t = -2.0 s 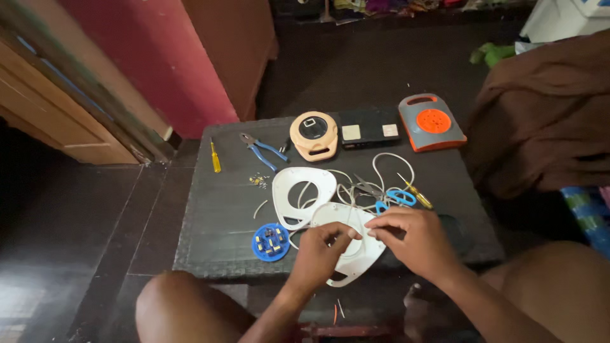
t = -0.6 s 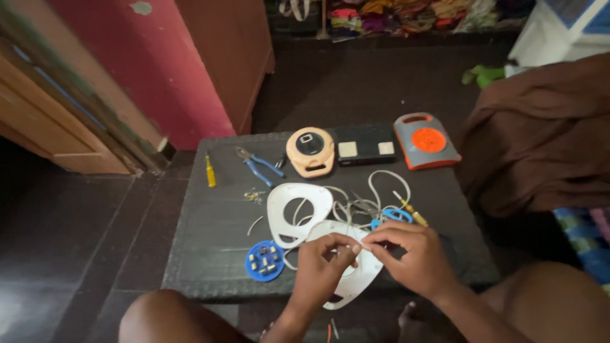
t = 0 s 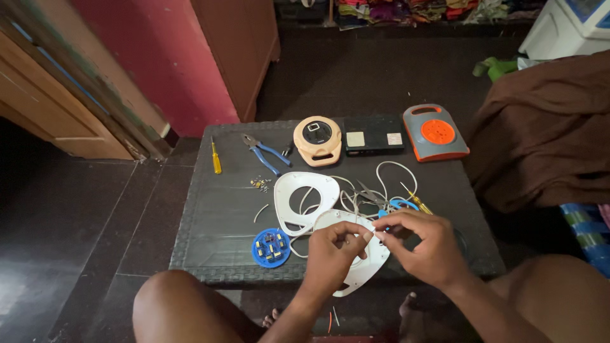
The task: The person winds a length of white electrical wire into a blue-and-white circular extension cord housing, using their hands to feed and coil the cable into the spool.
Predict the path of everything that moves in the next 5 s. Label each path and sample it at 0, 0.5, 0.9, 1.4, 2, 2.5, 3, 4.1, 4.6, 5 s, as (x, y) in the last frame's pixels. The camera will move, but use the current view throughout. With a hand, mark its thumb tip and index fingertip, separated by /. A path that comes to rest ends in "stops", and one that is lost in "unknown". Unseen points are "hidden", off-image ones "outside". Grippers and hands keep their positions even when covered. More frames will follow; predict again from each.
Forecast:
left hand: (367, 236)/(367, 238) (365, 239)/(367, 242) (364, 239)/(368, 239) (367, 242)/(370, 241) (369, 243)/(373, 245) (366, 241)/(371, 242) (365, 243)/(365, 247) (370, 245)/(369, 239) (354, 241)/(356, 243) (351, 242)/(357, 247)
right hand: (379, 236)/(377, 227) (377, 235)/(380, 230) (376, 238)/(378, 233) (377, 236)/(369, 237) (374, 237)/(374, 239) (373, 240)/(372, 236) (373, 249)/(373, 239) (379, 241)/(375, 250) (367, 247)/(366, 237) (367, 251)/(367, 243)

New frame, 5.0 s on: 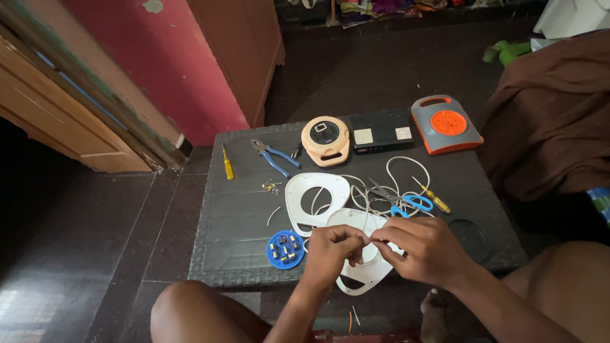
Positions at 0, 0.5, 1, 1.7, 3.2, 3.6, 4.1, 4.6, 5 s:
left hand: (361, 240)/(367, 244) (365, 237)/(366, 238) (364, 245)/(364, 243) (359, 244)/(365, 246) (368, 237)/(367, 232) (367, 234)/(369, 235) (375, 258)/(382, 249) (378, 239)/(375, 240) (372, 236)/(373, 238)
right hand: (377, 247)/(376, 239) (374, 240)/(378, 233) (377, 244)/(377, 239) (375, 249)/(375, 239) (379, 234)/(375, 238) (391, 225)/(381, 221) (363, 243)/(368, 232) (384, 228)/(377, 225) (388, 237)/(371, 216)

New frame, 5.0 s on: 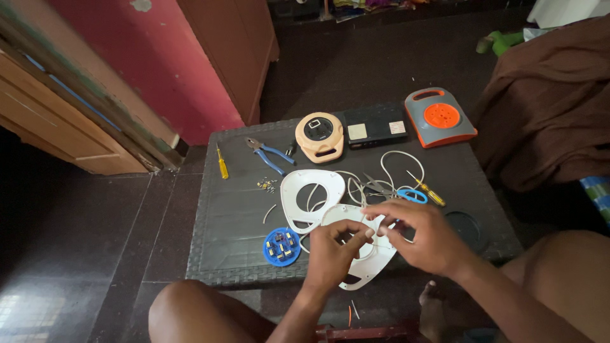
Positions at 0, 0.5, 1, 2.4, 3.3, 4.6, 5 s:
right hand: (384, 233)/(367, 212) (378, 240)/(373, 232) (376, 232)/(375, 226) (377, 223)/(379, 218) (380, 225)/(374, 223) (375, 230)/(372, 227) (377, 229)/(376, 229)

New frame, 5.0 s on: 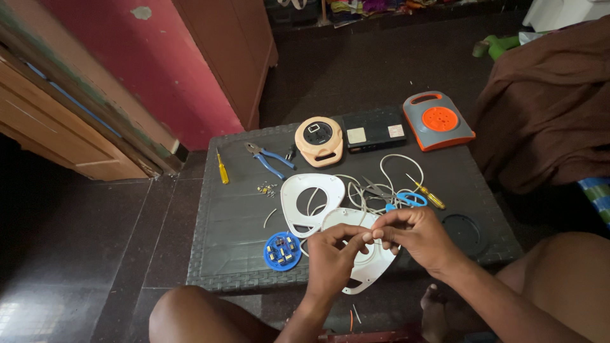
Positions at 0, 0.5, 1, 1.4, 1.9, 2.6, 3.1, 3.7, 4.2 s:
left hand: (369, 235)/(370, 234) (369, 234)/(374, 239) (367, 239)/(369, 243) (367, 240)/(367, 240) (366, 244)/(362, 241) (360, 238)/(361, 243) (363, 243)/(364, 248) (361, 236)/(363, 235) (363, 234)/(365, 240)
right hand: (376, 232)/(374, 232) (377, 234)/(374, 232) (378, 240)/(375, 232) (378, 240)/(375, 232) (377, 241)/(377, 238) (372, 240)/(371, 231) (376, 246)/(374, 240) (381, 229)/(376, 232) (375, 238)/(371, 230)

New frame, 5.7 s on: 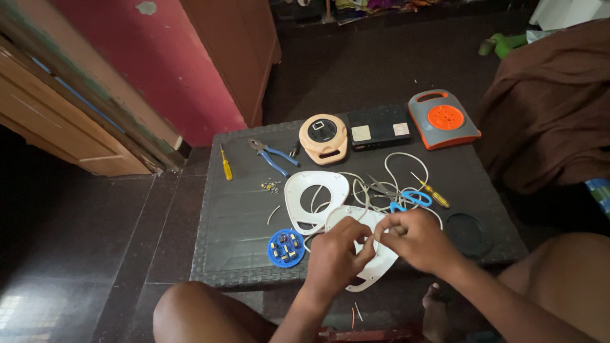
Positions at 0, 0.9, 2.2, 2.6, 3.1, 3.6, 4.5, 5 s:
left hand: (374, 242)/(367, 237) (348, 214)/(351, 216) (376, 234)/(376, 230) (372, 231)/(375, 236) (372, 228)/(373, 230) (370, 227)/(370, 229) (360, 223)/(364, 218) (271, 233)/(251, 235)
right hand: (381, 238)/(378, 237) (368, 245)/(368, 242) (383, 227)/(383, 225) (378, 232)/(378, 225) (382, 233)/(381, 224) (381, 232)/(379, 229) (360, 239)/(357, 219) (357, 232)/(357, 229)

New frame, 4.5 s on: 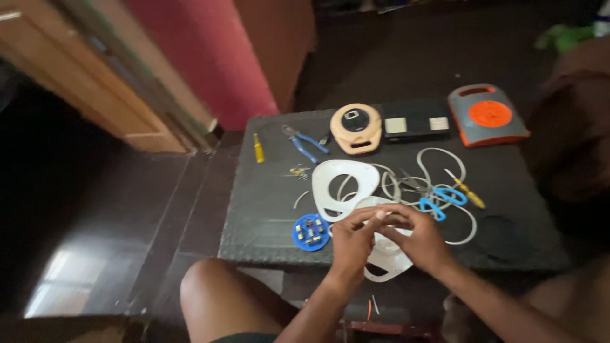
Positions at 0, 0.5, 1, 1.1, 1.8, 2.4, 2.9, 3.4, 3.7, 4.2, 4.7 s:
blue round socket plate: (311, 232) (311, 232) (301, 233) (305, 233) (361, 238) (367, 242) (367, 241) (369, 244) (371, 245) (362, 236) (361, 236)
white electrical cable: (397, 191) (384, 184) (388, 190) (387, 189) (389, 193) stops
left hand: (382, 213)/(386, 209) (290, 218)/(272, 218) (312, 232)/(291, 220) (314, 231)/(295, 215) (378, 242)/(355, 209) (377, 241)/(357, 212) (382, 244)/(357, 213) (383, 243)/(358, 214) (380, 243)/(360, 215) (368, 233)/(347, 210) (362, 232)/(346, 212)
right hand: (380, 229)/(379, 210) (378, 223)/(377, 220) (373, 220)/(371, 219) (374, 218)/(373, 217) (381, 236)/(384, 229) (410, 212)/(404, 195) (382, 238)/(382, 224) (389, 237)/(381, 230) (385, 228)/(388, 224) (432, 185)/(427, 187) (422, 194)/(418, 185)

